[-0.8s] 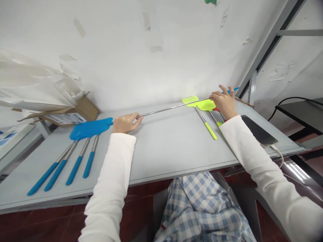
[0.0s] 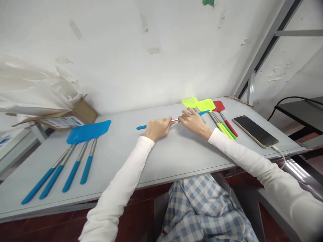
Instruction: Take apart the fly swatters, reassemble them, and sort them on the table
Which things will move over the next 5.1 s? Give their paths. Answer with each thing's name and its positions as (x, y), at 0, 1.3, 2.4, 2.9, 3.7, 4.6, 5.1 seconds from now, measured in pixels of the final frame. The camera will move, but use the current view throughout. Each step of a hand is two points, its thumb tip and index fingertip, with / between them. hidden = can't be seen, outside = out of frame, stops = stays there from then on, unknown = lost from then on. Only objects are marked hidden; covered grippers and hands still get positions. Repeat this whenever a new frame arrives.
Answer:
blue telescopic fly swatter: (176, 120) (172, 111) (147, 122) (147, 124) (149, 122) (166, 119) (181, 123)
left hand: (173, 122)/(168, 122) (136, 124)/(128, 129) (86, 140)/(85, 147) (90, 140)/(86, 144) (92, 138)/(89, 142) (127, 130)/(122, 133) (177, 125)/(172, 126)
right hand: (182, 118)/(181, 120) (212, 96)/(211, 98) (211, 94)/(207, 92) (208, 94)/(203, 92) (207, 96)/(204, 95) (197, 99)/(196, 100) (176, 108)/(177, 109)

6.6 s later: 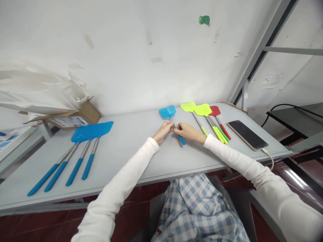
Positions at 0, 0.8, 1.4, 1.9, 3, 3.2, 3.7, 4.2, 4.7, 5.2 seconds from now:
blue telescopic fly swatter: (173, 124) (191, 120) stops
blue telescopic fly swatter: (95, 146) (134, 135) (170, 125) (175, 118) (171, 111) (172, 111) (173, 113) (176, 112) (174, 112) (176, 111)
right hand: (175, 131)/(179, 133) (192, 127)/(195, 128) (179, 122)/(177, 117) (181, 119)/(181, 118) (196, 107)/(194, 108) (197, 107)/(195, 108) (192, 111)/(193, 112) (190, 111)/(190, 113) (192, 111)/(193, 111) (188, 112)/(190, 113)

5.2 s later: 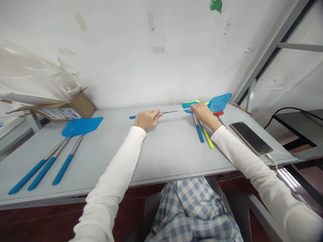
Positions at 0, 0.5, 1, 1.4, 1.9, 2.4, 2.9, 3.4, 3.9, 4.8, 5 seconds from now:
blue telescopic fly swatter: (180, 110) (180, 116) (172, 110) (177, 116) (177, 114) (177, 109) (188, 113) (181, 105) (182, 108) (183, 109) (184, 111)
left hand: (159, 115)/(156, 117) (172, 118)/(167, 119) (163, 113)/(156, 116) (172, 118)/(165, 119) (175, 117)/(167, 117) (163, 114)/(155, 118) (171, 116)/(163, 119) (144, 113)/(136, 118) (143, 114)/(136, 119) (155, 115)/(149, 119) (165, 116)/(158, 119)
right hand: (190, 110)/(192, 111) (180, 116)/(182, 117) (191, 110)/(187, 109) (187, 115)/(184, 116) (183, 115)/(181, 114) (196, 107)/(196, 109) (181, 114)/(182, 115) (198, 105)/(198, 107) (203, 105)/(202, 108) (193, 108)/(195, 110) (184, 112)/(186, 113)

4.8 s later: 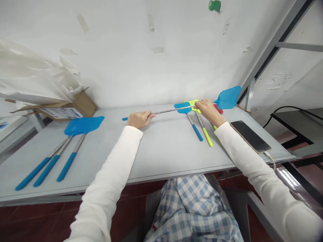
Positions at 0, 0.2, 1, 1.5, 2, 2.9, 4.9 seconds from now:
blue telescopic fly swatter: (183, 108) (184, 110) (179, 112) (178, 113) (178, 113) (163, 100) (192, 121)
left hand: (155, 114)/(149, 118) (165, 115)/(158, 118) (161, 115)/(153, 119) (166, 116)/(158, 119) (170, 117)/(162, 120) (168, 107)/(170, 111) unknown
right hand: (193, 107)/(194, 109) (184, 111)/(186, 112) (192, 110)/(191, 112) (189, 111)/(187, 109) (188, 111)/(186, 115) (189, 107)/(190, 108) (199, 125)/(199, 122)

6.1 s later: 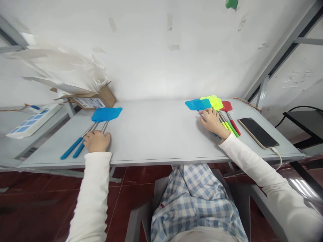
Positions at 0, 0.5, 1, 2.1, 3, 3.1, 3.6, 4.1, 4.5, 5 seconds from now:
blue telescopic fly swatter: (104, 128) (162, 113) (191, 111) (193, 111) (180, 106) (180, 106) (180, 105) (178, 103) (180, 105) (185, 113)
left hand: (110, 133)/(103, 133) (151, 120)/(152, 117) (188, 114)/(188, 111) (180, 112)/(178, 112) (151, 109)/(150, 111) (150, 110)/(148, 111) (149, 109)/(148, 111) (146, 108)/(144, 110) (154, 108)/(152, 110) (180, 116)/(174, 117)
right hand: (201, 117)/(200, 113) (193, 118)/(184, 108) (193, 112)/(193, 111) (196, 111)/(193, 110) (209, 103)/(209, 103) (209, 105)/(210, 103) (208, 103)/(206, 105) (215, 100)/(214, 100) (217, 99)/(212, 102) (187, 115)/(187, 115)

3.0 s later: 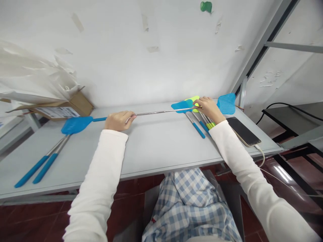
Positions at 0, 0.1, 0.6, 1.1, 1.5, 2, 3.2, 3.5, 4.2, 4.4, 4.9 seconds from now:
blue telescopic fly swatter: (164, 112) (164, 111) (163, 110) (161, 108) (163, 110) (168, 119) (155, 100) (167, 117) (184, 118) stops
pair of blue fly swatters: (59, 146) (59, 146) (59, 146) (59, 146) (59, 146) (59, 146) (59, 146) (59, 146) (59, 146) (59, 145) (89, 138)
left hand: (134, 116)/(134, 117) (133, 117)/(131, 118) (131, 116)/(131, 118) (128, 116)/(126, 117) (137, 115)/(135, 117) (165, 121)/(161, 122) (156, 104)/(161, 108) (168, 113)/(171, 114) (99, 131)/(89, 126) (81, 134)/(83, 143) (92, 135)/(94, 137)
right hand: (195, 106)/(194, 105) (195, 107)/(196, 106) (194, 105)/(192, 107) (200, 102)/(199, 103) (202, 101)/(198, 104) (173, 120)/(174, 119) (181, 110)/(181, 100) (173, 128)/(176, 131) (186, 124)/(190, 119) (189, 123)/(190, 118) (193, 120)/(194, 117)

